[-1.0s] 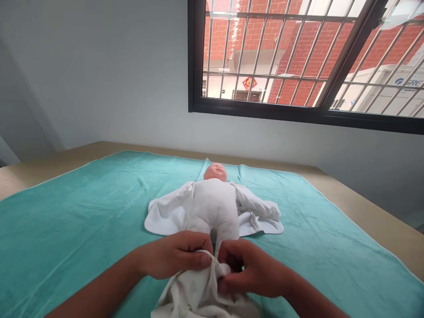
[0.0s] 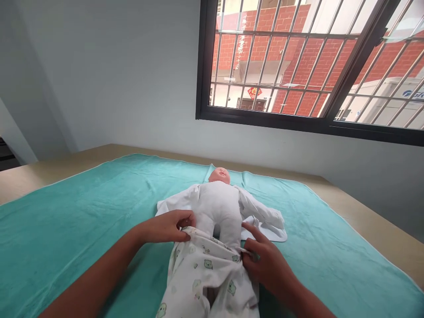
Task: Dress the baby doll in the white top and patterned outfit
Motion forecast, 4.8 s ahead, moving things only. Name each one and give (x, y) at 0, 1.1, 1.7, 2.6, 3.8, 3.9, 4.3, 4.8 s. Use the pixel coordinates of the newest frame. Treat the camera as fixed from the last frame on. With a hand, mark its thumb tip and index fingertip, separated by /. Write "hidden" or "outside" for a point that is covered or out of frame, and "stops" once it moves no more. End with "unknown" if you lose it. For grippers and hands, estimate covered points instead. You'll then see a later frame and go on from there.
patterned baby pants: (211, 274) (215, 249) (214, 245) (217, 240) (219, 250) stops
left hand: (189, 237)/(192, 233) (204, 198)/(208, 199) (206, 194)/(203, 199) (203, 196)/(199, 202) (206, 208)/(198, 204) (206, 208)/(198, 204) (203, 211)/(200, 203) (203, 209)/(202, 204)
right hand: (249, 254)/(252, 261) (241, 205)/(242, 202) (238, 203)/(226, 192) (238, 199)/(243, 210) (240, 213)/(250, 215) (241, 214)/(250, 215) (242, 218)/(249, 212) (242, 215)/(244, 211)

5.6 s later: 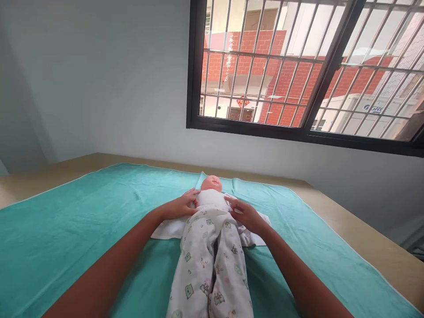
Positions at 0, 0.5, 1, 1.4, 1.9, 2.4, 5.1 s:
patterned baby pants: (211, 261) (212, 255) (213, 253) (213, 253) (212, 254) (213, 252) (214, 249)
left hand: (200, 213)/(197, 212) (200, 201)/(196, 204) (205, 196)/(206, 196) (216, 205)/(215, 199) (209, 198)/(205, 204) (206, 197)/(205, 198) (200, 213)/(196, 212)
right hand: (230, 213)/(233, 214) (233, 207)/(236, 213) (228, 207)/(224, 205) (232, 200)/(230, 204) (227, 203)/(231, 209) (231, 206)/(227, 204) (228, 213)/(230, 213)

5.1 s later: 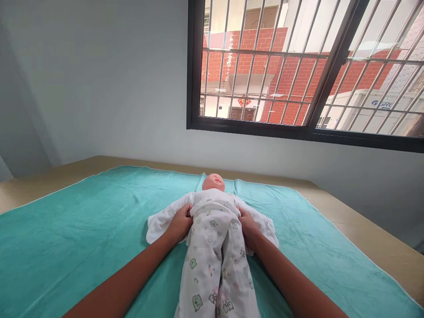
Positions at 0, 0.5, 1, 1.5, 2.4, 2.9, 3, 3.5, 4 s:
left hand: (200, 217)/(196, 216) (195, 217)/(196, 218) (195, 214)/(194, 211) (194, 207)/(197, 206) (193, 207)/(195, 208) (191, 200)/(192, 204) (193, 202)/(194, 202) (196, 204)/(201, 200) (199, 199)/(196, 203)
right hand: (229, 217)/(232, 217) (229, 215)/(229, 217) (227, 216)/(231, 214) (238, 210)/(236, 210) (235, 216)/(233, 213) (234, 208)/(236, 210) (234, 207)/(234, 209) (232, 206)/(231, 208) (231, 202)/(232, 205)

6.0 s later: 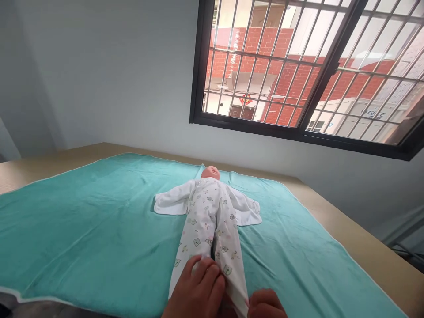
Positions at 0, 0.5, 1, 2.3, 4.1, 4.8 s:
patterned baby pants: (209, 240) (209, 241) (207, 239) (206, 230) stops
left hand: (232, 294)/(223, 285) (211, 294)/(212, 309) (204, 205)/(202, 206) (190, 193)/(185, 198) unknown

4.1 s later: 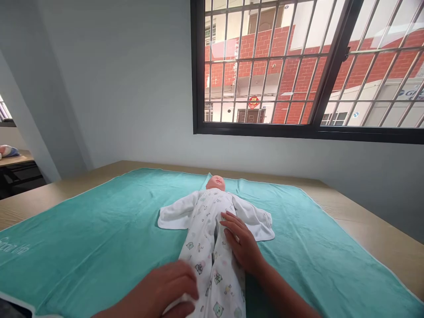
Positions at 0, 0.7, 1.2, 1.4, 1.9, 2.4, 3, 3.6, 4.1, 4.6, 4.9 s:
white baby top: (216, 215) (216, 215) (216, 214) (213, 212) (207, 207) (211, 213) (214, 212) stops
right hand: (228, 232)/(220, 225) (265, 219)/(272, 228) (265, 225)/(262, 220) (261, 218)/(257, 209) (202, 231)/(187, 233) (227, 197)/(229, 205) (210, 185)/(206, 189) (238, 241)/(236, 237) (238, 251)/(242, 261) (238, 238)/(241, 244) (232, 240)/(237, 244)

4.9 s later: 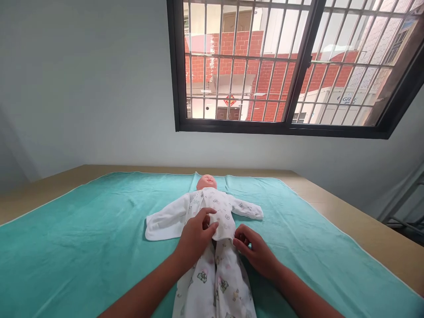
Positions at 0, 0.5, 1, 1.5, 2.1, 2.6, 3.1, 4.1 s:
left hand: (216, 224)/(217, 215) (178, 210)/(180, 208) (162, 207)/(159, 217) (194, 178)/(195, 180) (199, 231)/(205, 217) (189, 221)/(196, 219) (186, 225)/(192, 223) (188, 240)/(194, 235)
right hand: (234, 239)/(238, 242) (239, 235)/(251, 249) (236, 232)/(240, 244) (235, 232)/(243, 246) (243, 221)/(242, 229) (203, 187)/(198, 194) (207, 188)/(201, 192) (236, 236)/(231, 223)

